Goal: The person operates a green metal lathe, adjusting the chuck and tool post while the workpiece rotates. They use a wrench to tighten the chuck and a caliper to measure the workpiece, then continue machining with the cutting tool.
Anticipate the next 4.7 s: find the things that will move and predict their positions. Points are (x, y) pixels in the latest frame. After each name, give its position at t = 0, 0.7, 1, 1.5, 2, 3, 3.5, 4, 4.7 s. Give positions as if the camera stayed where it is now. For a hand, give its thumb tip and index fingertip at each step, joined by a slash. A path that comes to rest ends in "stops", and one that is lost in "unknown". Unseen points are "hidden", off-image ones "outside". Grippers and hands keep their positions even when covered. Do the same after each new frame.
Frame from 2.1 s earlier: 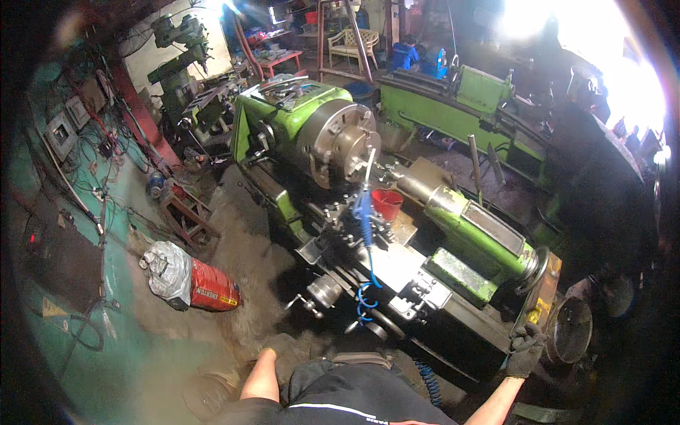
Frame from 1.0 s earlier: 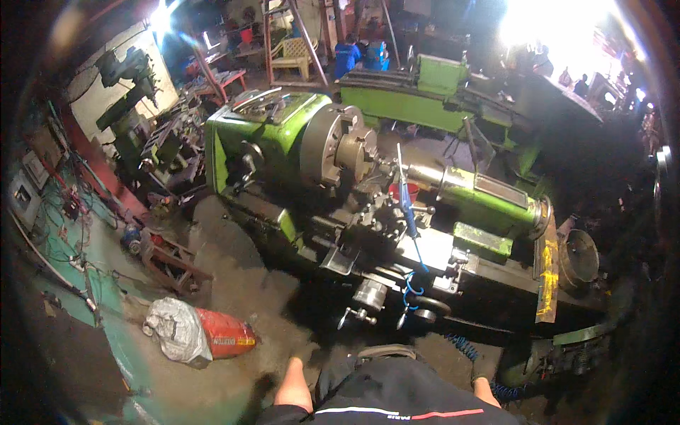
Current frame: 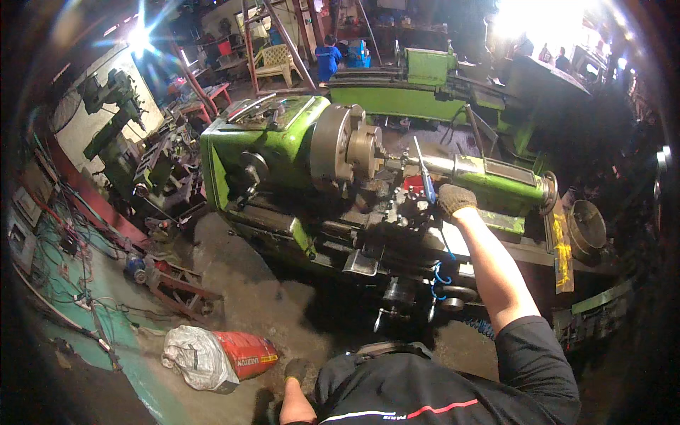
bent metal lathe control lever: hidden hidden hidden hidden hidden (279, 263) (309, 250) (310, 257) (312, 264)
left hand: (308, 364)/(309, 361) (306, 375)/(307, 380) (306, 373)/(308, 378) (316, 374)/(314, 376) (328, 380)/(327, 380) (334, 340)/(336, 338) (310, 262)/(317, 263) (321, 282)/(310, 268) (351, 240)/(350, 233)

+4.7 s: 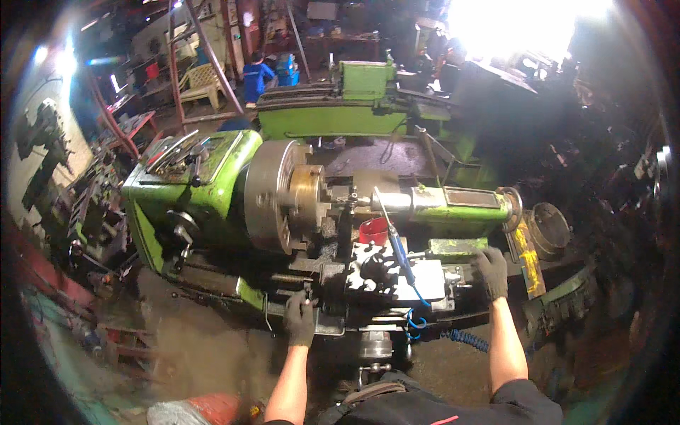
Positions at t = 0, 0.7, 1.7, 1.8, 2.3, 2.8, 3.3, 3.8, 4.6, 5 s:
small red-handled brush: hidden hidden hidden hidden hidden hidden (396, 192) (350, 192) (348, 190) (340, 186)
left hand: (308, 302)/(305, 294) (352, 234)/(345, 234) (354, 238)/(345, 237) (354, 238)/(345, 238) (361, 238)/(355, 246) (361, 242)/(355, 247) (360, 244)/(353, 247) (362, 243)/(356, 248) (362, 244)/(356, 248) (308, 275)/(305, 275)
right hand: (476, 255)/(476, 255) (388, 222)/(386, 222) (383, 231)/(384, 231) (384, 228)/(384, 226) (393, 219)/(390, 211) (398, 226)/(393, 216) (405, 185)/(403, 185) (348, 185)/(349, 180) (355, 188)/(354, 185) (342, 178)/(341, 178)

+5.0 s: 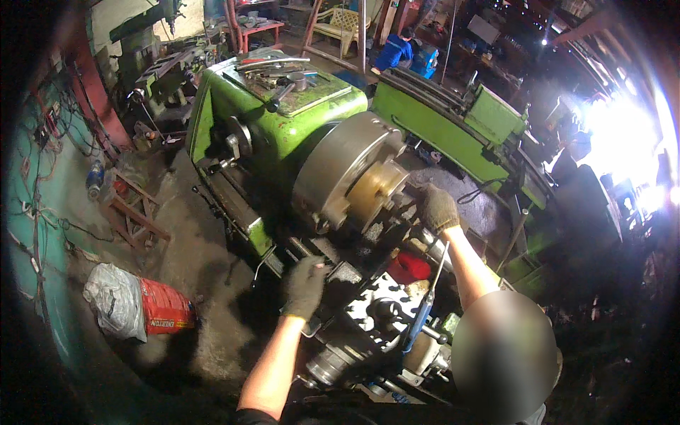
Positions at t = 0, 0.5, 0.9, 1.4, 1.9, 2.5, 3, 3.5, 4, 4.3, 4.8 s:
small red-handled brush: (412, 204) (417, 210) (416, 209) (415, 215) (424, 215) (417, 212) (412, 200) (419, 211) (409, 210) (407, 213) (428, 214)
bent metal lathe control lever: (259, 267) (259, 267) (259, 267) (262, 263) (259, 247) (264, 244) (263, 245) (264, 256) (260, 267) stops
left hand: (322, 267)/(320, 263) (252, 349)/(245, 347) (262, 316)/(248, 310) (263, 271)/(265, 276) (258, 236)/(266, 244) (261, 236)/(266, 242) (263, 241)/(265, 243) (266, 279)/(259, 264) (269, 302)/(256, 285) (260, 317)/(248, 304) (258, 304)/(245, 297)
right hand: (420, 199)/(419, 197) (425, 198)/(423, 197) (427, 200)/(431, 198) (432, 215)/(432, 213) (440, 205)/(437, 202) (421, 204)/(422, 202) (428, 193)/(431, 192) (435, 212)/(436, 209) (419, 223)/(423, 218) (417, 225)/(421, 222) (440, 201)/(436, 198)

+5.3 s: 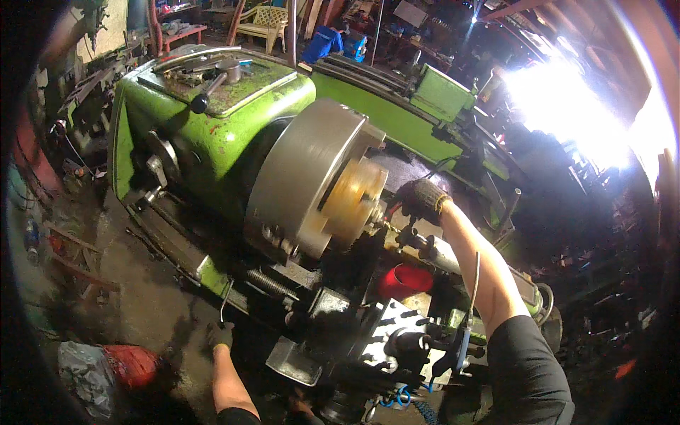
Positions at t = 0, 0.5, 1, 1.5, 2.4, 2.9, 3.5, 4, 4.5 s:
small red-handled brush: (392, 210) (407, 211) (389, 212) (398, 215) (392, 208) (394, 206) (393, 208) (411, 214) (388, 216)
bent metal lathe control lever: (223, 305) (224, 297) (216, 287) (217, 287) (222, 283) (224, 305) (224, 308) (226, 307) (216, 285)
left hand: (231, 324)/(213, 321) (222, 299)/(227, 308) (208, 277)/(216, 291) (211, 277)/(217, 290) (227, 293)/(221, 288) (245, 338)/(224, 323) (234, 332)/(214, 320) (233, 321)/(227, 325) (206, 276)/(215, 291)
right hand: (407, 210)/(396, 202) (422, 205)/(411, 196) (398, 203)/(402, 206) (402, 201)/(403, 200) (397, 195)/(391, 193) (407, 193)/(406, 190) (402, 198)/(403, 198) (425, 205)/(413, 201) (393, 206)/(391, 202)

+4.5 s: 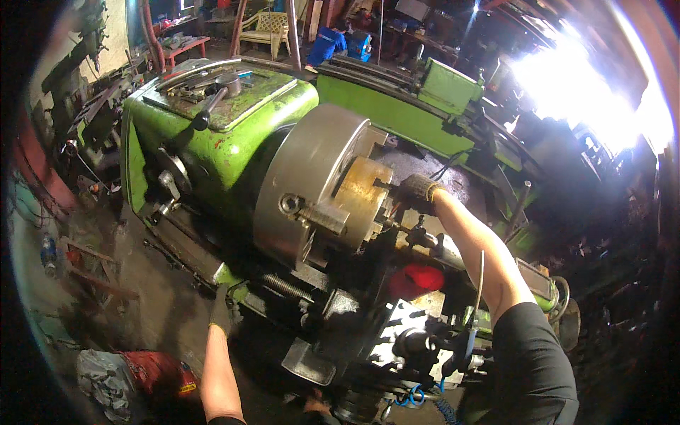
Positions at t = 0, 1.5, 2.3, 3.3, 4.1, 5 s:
small red-handled brush: (398, 215) (414, 204) (408, 214) (405, 213) (403, 203) (400, 211)
bent metal lathe control lever: (233, 290) (243, 308) (232, 287) (230, 295) (230, 295) (234, 309)
left hand: (223, 282)/(232, 296) (248, 324)/(240, 324) (219, 283)/(232, 297) (247, 325)/(217, 318) (257, 347)/(237, 337) (251, 346)/(235, 341)
right hand: (402, 204)/(401, 200) (437, 190)/(434, 188) (416, 208)/(412, 208) (413, 185)/(415, 184) (413, 195)/(415, 191) (411, 203)/(409, 200)

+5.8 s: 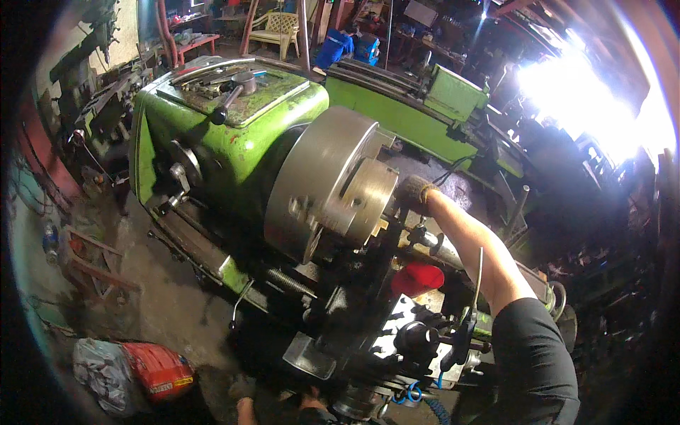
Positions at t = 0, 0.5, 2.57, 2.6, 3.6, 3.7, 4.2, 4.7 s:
small red-handled brush: (403, 214) (418, 220) (414, 223) (421, 221) (400, 209) (411, 212) (402, 211) (425, 196)
bent metal lathe control lever: (237, 304) (237, 303) (234, 283) (239, 281) (243, 305) (243, 306) (244, 304) (232, 287)
left hand: (254, 378)/(243, 376) (245, 322)/(226, 315) (226, 277)/(232, 278) (227, 275)/(233, 276) (246, 333)/(229, 319) (241, 336)/(224, 323) (249, 322)/(234, 317) (226, 280)/(234, 290)
right hand: (405, 205)/(403, 203) (427, 206)/(423, 206) (418, 210)/(414, 210) (420, 208)/(417, 208) (407, 198)/(406, 195) (412, 201)/(412, 201) (419, 204)/(403, 202) (449, 187)/(443, 182)

